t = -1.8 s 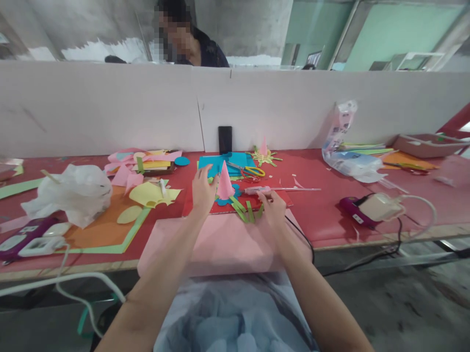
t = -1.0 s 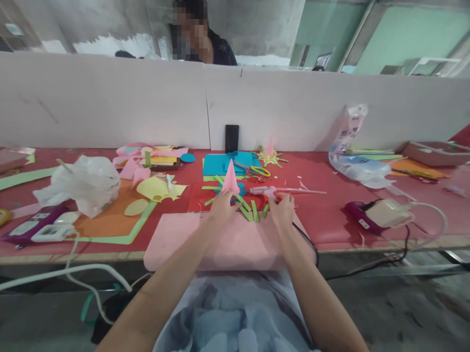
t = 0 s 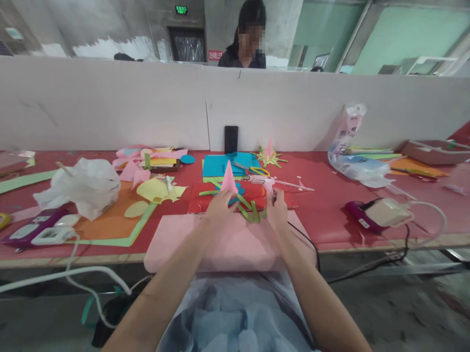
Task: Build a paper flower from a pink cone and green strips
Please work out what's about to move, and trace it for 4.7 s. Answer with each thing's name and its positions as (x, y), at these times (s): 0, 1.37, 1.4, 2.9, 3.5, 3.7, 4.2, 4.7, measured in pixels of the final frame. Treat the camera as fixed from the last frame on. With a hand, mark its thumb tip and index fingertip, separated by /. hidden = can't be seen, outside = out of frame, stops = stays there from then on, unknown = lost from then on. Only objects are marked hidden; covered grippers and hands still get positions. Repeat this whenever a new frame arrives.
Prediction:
pink hot glue gun: (267, 183) (260, 188) (260, 188) (254, 192) (273, 188) (272, 191) stops
green paper strip: (216, 184) (214, 186) (214, 187) (216, 192) (221, 190) (227, 189) (245, 202) (241, 207)
left hand: (234, 203)/(236, 200) (211, 188)/(214, 188) (210, 189)/(213, 189) (212, 191)/(215, 192) (217, 190)/(218, 189) (223, 191)/(225, 190) (240, 203)/(243, 204) (240, 201)/(240, 201)
right hand: (270, 193)/(271, 190) (256, 199)/(265, 192) (256, 200)/(263, 192) (252, 202)/(259, 193) (268, 195)/(277, 193) (273, 193)/(276, 191) (250, 200)/(247, 201) (245, 206)/(243, 207)

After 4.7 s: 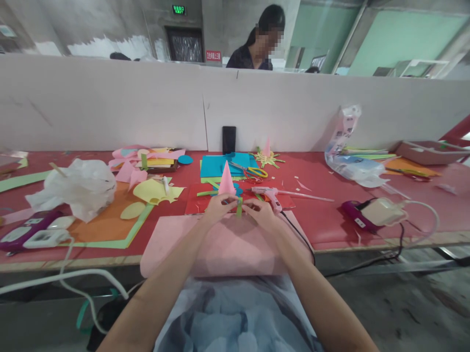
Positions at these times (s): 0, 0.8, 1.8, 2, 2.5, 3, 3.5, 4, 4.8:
green paper strip: (239, 207) (238, 204) (229, 200) (227, 200) hidden hidden hidden (227, 207) (227, 209)
left hand: (238, 202)/(239, 201) (235, 199)/(236, 199) (227, 199)/(227, 200) (228, 203)/(228, 204) (227, 207)/(229, 206) (227, 206)/(230, 205) (227, 206)/(230, 205) (217, 203)/(226, 197) (226, 204)/(226, 199)
right hand: (243, 206)/(241, 207) (241, 209)/(242, 213) (241, 206)/(240, 206) (241, 206)/(240, 208) (240, 207)/(239, 209) (237, 210)/(235, 204) (235, 214)/(233, 201) stops

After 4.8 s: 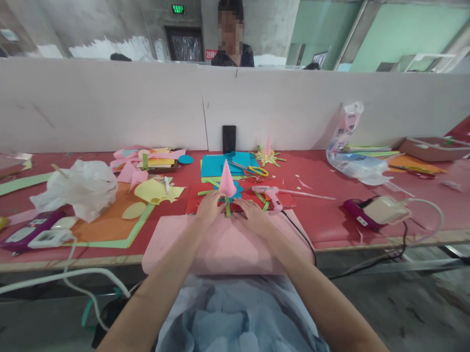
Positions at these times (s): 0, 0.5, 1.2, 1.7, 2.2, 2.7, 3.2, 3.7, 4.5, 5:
right hand: (237, 214)/(233, 203) (237, 213)/(233, 203) (234, 215)/(228, 209) stops

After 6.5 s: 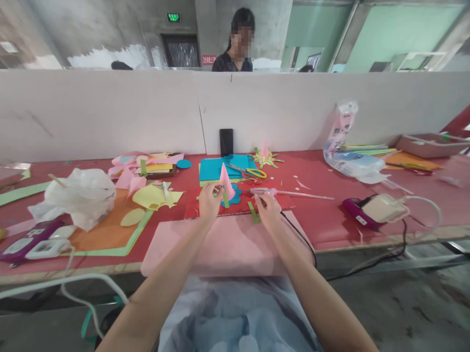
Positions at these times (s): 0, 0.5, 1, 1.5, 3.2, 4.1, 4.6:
green paper strip: (225, 198) (227, 208) (227, 210) (219, 213) hidden hidden hidden
green paper strip: (253, 211) (253, 211) (253, 211) (253, 211) (253, 211) (253, 209) (242, 199)
left hand: (223, 188)/(224, 187) (224, 191)/(221, 183) (230, 194)/(221, 179) (226, 195)/(219, 179) unknown
right hand: (258, 195)/(253, 197) (253, 198)/(250, 202) (249, 202)/(246, 205) (249, 202)/(247, 207) (253, 203)/(251, 199) (254, 199)/(254, 199) (249, 201)/(250, 200)

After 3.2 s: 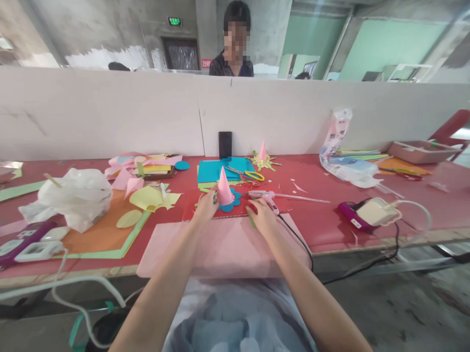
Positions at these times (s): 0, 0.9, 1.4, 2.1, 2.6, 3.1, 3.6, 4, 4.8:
pink hot glue gun: (267, 196) (267, 196) (267, 196) (267, 196) (267, 196) (267, 196) (264, 190) (251, 197) (250, 197)
green paper strip: (252, 220) (251, 212) (240, 202) (240, 199) (236, 195) (202, 181) (206, 182) (208, 185) (213, 189)
right hand: (250, 206)/(248, 202) (251, 202)/(251, 202) (247, 204)/(248, 203) (249, 201)/(251, 201) (260, 197)/(259, 197) (261, 203)/(274, 200) (261, 200)/(270, 196) (253, 208)/(258, 201) (253, 208)/(257, 201)

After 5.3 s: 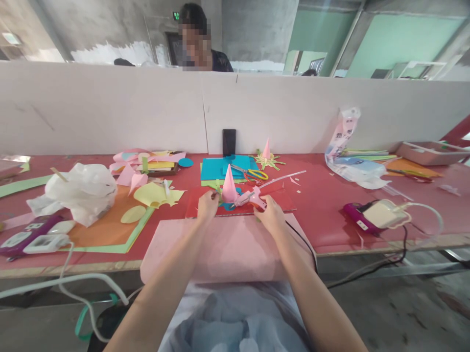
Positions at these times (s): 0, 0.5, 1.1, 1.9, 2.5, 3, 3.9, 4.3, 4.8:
pink hot glue gun: (253, 196) (261, 193) (274, 195) stops
green paper strip: (218, 187) (218, 187) (215, 180) (215, 176) (213, 208) hidden hidden hidden hidden
green paper strip: (258, 200) (258, 200) (258, 200) (255, 199) (255, 194) (243, 200) (239, 197) stops
green paper strip: (261, 216) (261, 216) (261, 216) (261, 216) (250, 217) (250, 233) stops
left hand: (217, 195)/(220, 196) (217, 194)/(220, 195) (214, 189)/(218, 188) (214, 185)/(218, 185) (240, 216)/(240, 219) (233, 197)/(234, 191) (232, 196)/(232, 196) (231, 195)/(230, 194) (235, 197)/(235, 193)
right hand: (256, 207)/(260, 199) (264, 201)/(270, 195) (272, 201)/(278, 197) (263, 202)/(263, 202) (264, 198)/(260, 198) (251, 202)/(249, 204) (244, 194)/(243, 194) (249, 193)/(251, 189) (247, 193)/(249, 190)

